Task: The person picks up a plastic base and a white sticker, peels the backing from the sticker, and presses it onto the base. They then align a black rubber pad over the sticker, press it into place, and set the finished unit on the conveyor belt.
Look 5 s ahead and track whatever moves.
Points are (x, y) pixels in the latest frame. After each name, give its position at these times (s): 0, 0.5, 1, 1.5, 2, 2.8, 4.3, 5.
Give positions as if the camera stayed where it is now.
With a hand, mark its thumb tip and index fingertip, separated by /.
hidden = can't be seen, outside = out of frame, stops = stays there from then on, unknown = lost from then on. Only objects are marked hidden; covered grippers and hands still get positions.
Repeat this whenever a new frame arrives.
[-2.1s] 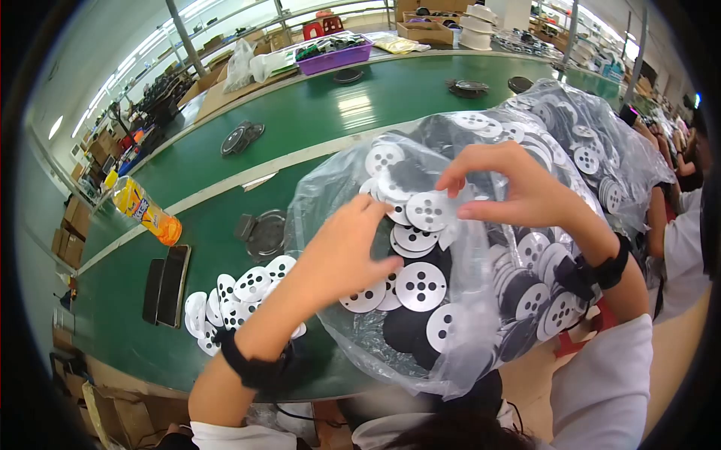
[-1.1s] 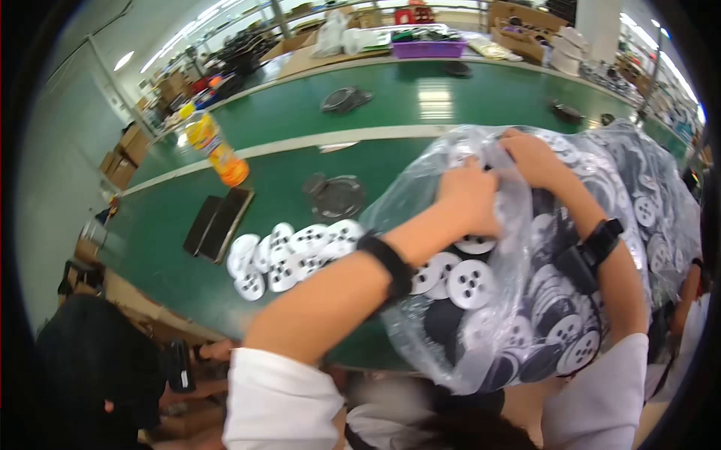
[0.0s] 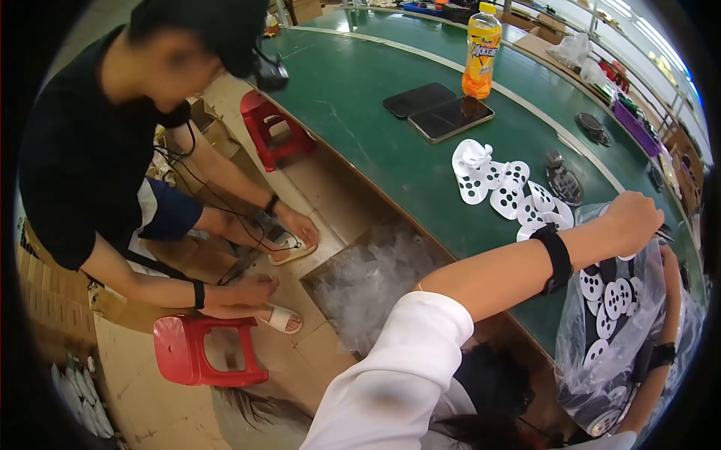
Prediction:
black round adhesive rubber pad: hidden hidden hidden hidden (633, 245) (645, 227) (637, 241) (653, 240)
stack of black and white round pads: hidden (667, 233) (611, 97) (636, 185) (627, 228) (610, 282) stops
white backing paper with holes: hidden hidden hidden hidden hidden (645, 227) (637, 240) (652, 234)
left hand: (649, 240)/(644, 227) (657, 241)/(650, 228) (624, 96)/(623, 117) (654, 183)/(651, 203) (638, 259)/(643, 225) (644, 212)/(643, 215) (638, 231)/(643, 230) (648, 252)/(652, 241)
right hand: (654, 259)/(657, 254) (657, 251)/(660, 254) (646, 183)/(645, 176) (669, 180)/(652, 180) (655, 233)/(650, 225) (662, 236)/(655, 234) (645, 263)/(642, 263) (654, 252)/(652, 253)

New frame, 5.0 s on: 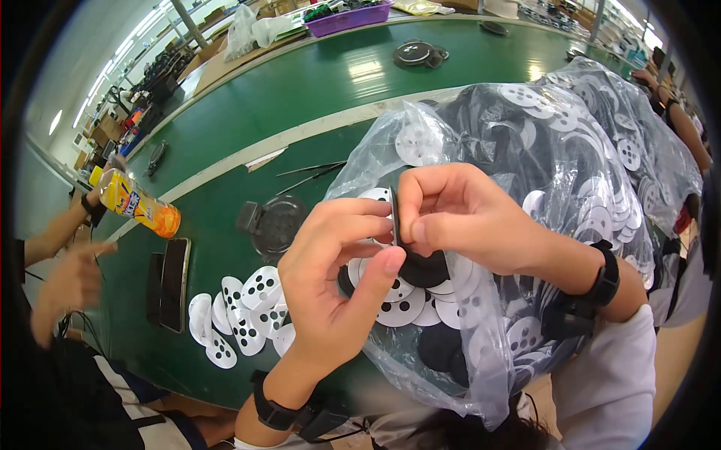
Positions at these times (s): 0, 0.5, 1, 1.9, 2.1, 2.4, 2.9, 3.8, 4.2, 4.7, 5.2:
smoky translucent round plastic base: (278, 226) (278, 226) (278, 226) (278, 226) (278, 226) (278, 226) (278, 226) (278, 226) (266, 206) (317, 208) (324, 221)
black round adhesive rubber pad: (392, 219) (388, 213) (377, 214) (391, 219) (388, 233) (384, 219) (376, 218) (367, 222) (398, 196) (444, 136) (435, 149)
white backing paper with holes: (379, 216) (381, 213) (368, 215) (386, 217) (384, 231) (381, 217) (342, 216) (187, 212) stops
left hand: (399, 250)/(390, 225) (402, 257)/(395, 214) (396, 254)/(381, 203) (413, 270)/(402, 226) (382, 258)/(367, 228) (397, 254)/(382, 232) (325, 214)/(323, 208) (220, 196)/(207, 186) (246, 197)/(237, 194) (287, 207)/(272, 183) (291, 216)/(284, 203)
right hand: (412, 238)/(414, 237) (419, 230)/(437, 226) (412, 234)/(410, 236) (419, 241)/(426, 238) (416, 250)/(424, 243) (414, 249)/(426, 238) (415, 213)/(419, 217) (398, 230)/(410, 220) (431, 201)/(403, 201) (475, 91)/(413, 132) (449, 150)/(399, 157)

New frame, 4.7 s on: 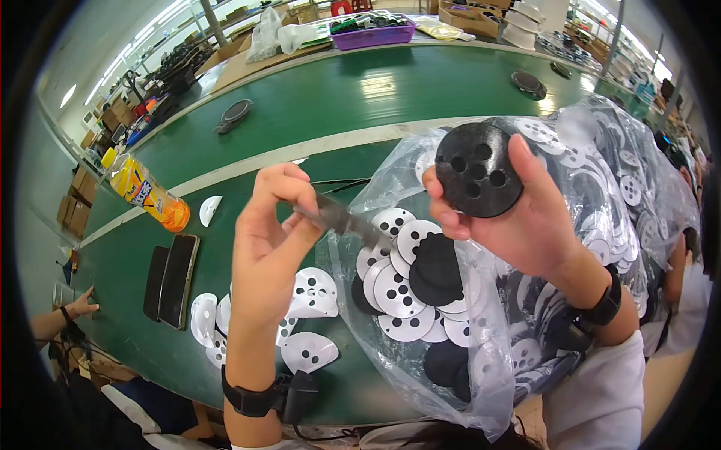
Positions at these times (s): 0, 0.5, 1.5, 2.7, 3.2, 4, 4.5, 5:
smoky translucent round plastic base: (349, 223) (354, 235) (359, 208) (349, 225) (369, 253) (364, 236) (387, 252) (389, 249)
black round adhesive rubber pad: (479, 170) (469, 181) (446, 217) (439, 236) (400, 302) (428, 258) (427, 256) (428, 250)
left hand: (322, 219)/(310, 194) (320, 228)/(316, 215) (345, 244)/(329, 185) (357, 253)/(333, 197) (426, 287)/(350, 235) (359, 273)/(331, 228) (388, 290)/(362, 242) (396, 283)/(373, 242)
right hand: (509, 133)/(452, 164) (483, 183)/(436, 184) (454, 257)/(441, 209) (462, 246)/(464, 215) (411, 335)/(434, 301) (440, 295)/(435, 227) (439, 269)/(452, 231) (436, 278)/(449, 226)

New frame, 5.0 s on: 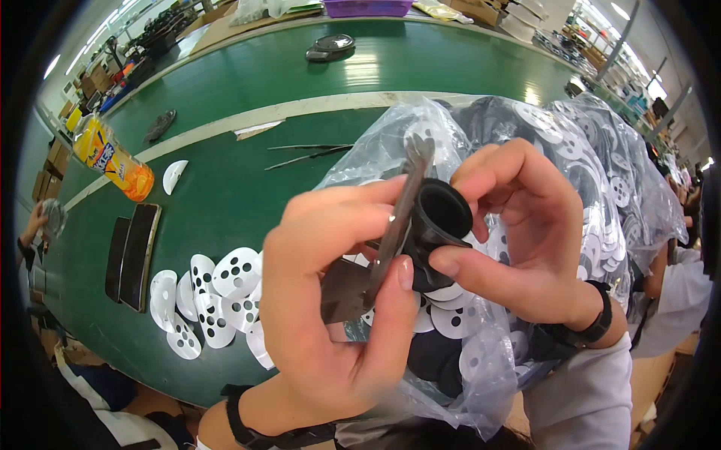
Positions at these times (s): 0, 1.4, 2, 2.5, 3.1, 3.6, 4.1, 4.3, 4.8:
smoky translucent round plastic base: (398, 223) (387, 214) (384, 211) (378, 219) (395, 217) (420, 200) (399, 121) (412, 68) (385, 37)
black round adhesive rubber pad: (437, 228) (409, 214) (404, 215) (386, 229) (398, 220) (425, 204) (401, 120) (413, 65) (385, 35)
left hand: (402, 270)/(379, 212) (414, 262)/(380, 196) (400, 238)/(364, 185) (397, 244)/(360, 167) (427, 259)/(381, 203) (423, 253)/(380, 211) (374, 236)/(373, 153) (421, 321)/(442, 277) (399, 308)/(397, 289)
right hand: (444, 263)/(466, 200) (430, 247)/(461, 153) (443, 219)/(450, 155) (445, 250)/(421, 187) (468, 185)/(421, 198) (437, 214)/(410, 203) (413, 50)/(385, 79) (424, 30)/(411, 48) (373, 57)/(381, 66)

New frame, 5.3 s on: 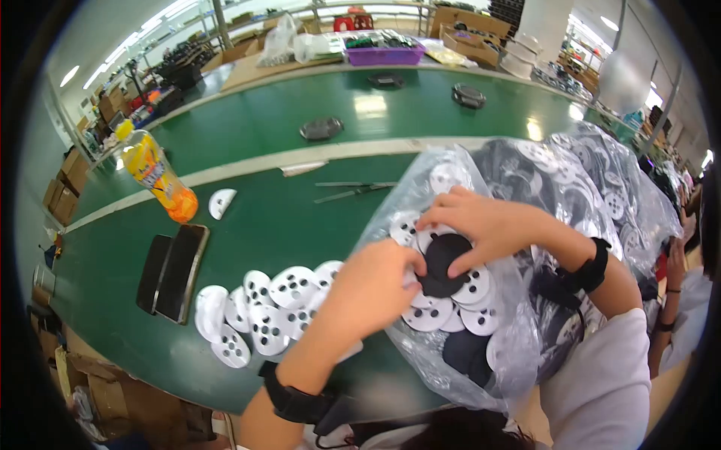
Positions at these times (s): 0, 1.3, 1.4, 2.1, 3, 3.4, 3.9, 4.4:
clear packet of toothpicks: hidden hidden hidden (500, 260) (464, 273) (447, 268) (490, 268) (652, 226)
left hand: (412, 289)/(415, 272) (456, 308)/(467, 267) (456, 307)/(471, 268) (523, 305)/(513, 225) (477, 280)/(473, 232) (457, 278)/(461, 239) (512, 284)/(500, 247) (433, 251)/(425, 235)
right hand: (451, 260)/(434, 232) (625, 231)/(622, 221) (644, 226)/(649, 214) (548, 247)/(544, 232) (512, 260)/(505, 247) (496, 271)/(483, 254) (550, 275)/(547, 264) (661, 207)/(656, 208)

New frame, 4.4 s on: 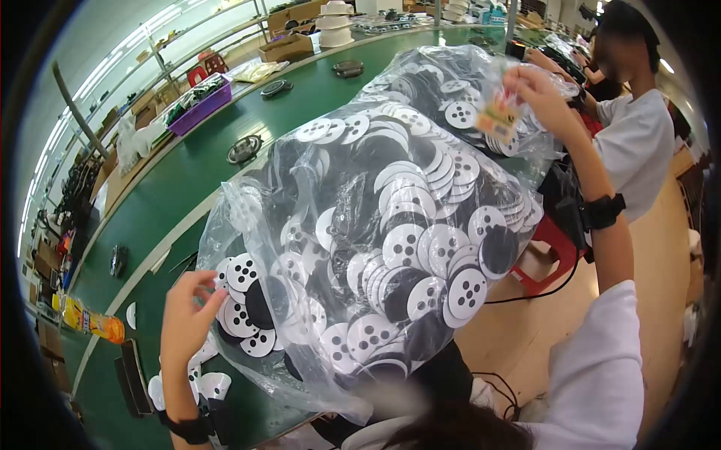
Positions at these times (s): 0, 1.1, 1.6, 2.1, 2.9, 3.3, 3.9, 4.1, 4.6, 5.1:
clear packet of toothpicks: (499, 112) (486, 140) stops
wooden toothpick: hidden (177, 229) (218, 273) (214, 306) (238, 327) (246, 325) (238, 335) (238, 339) (239, 340) (231, 310)
black round pad with white backing: (241, 271) (183, 289) (202, 318) (198, 328) (201, 334) (203, 329) (204, 336) (206, 337) (205, 336) (210, 327)
left hand: (223, 295)/(216, 284) (167, 280)/(179, 275) (210, 332)/(197, 299) (210, 331)/(195, 308) (214, 332)/(210, 321) (217, 323)/(214, 320) (213, 333)/(213, 328) (214, 337)/(215, 332) (215, 341)/(217, 333) (215, 313)/(206, 307)
right hand: (509, 81)/(507, 87) (175, 232)/(187, 217) (215, 293)/(219, 293) (226, 312)/(220, 307) (243, 326)/(238, 322) (254, 325)/(247, 320) (241, 334)/(238, 332) (241, 338)/(238, 335) (244, 341)/(242, 338) (241, 314)/(228, 295)

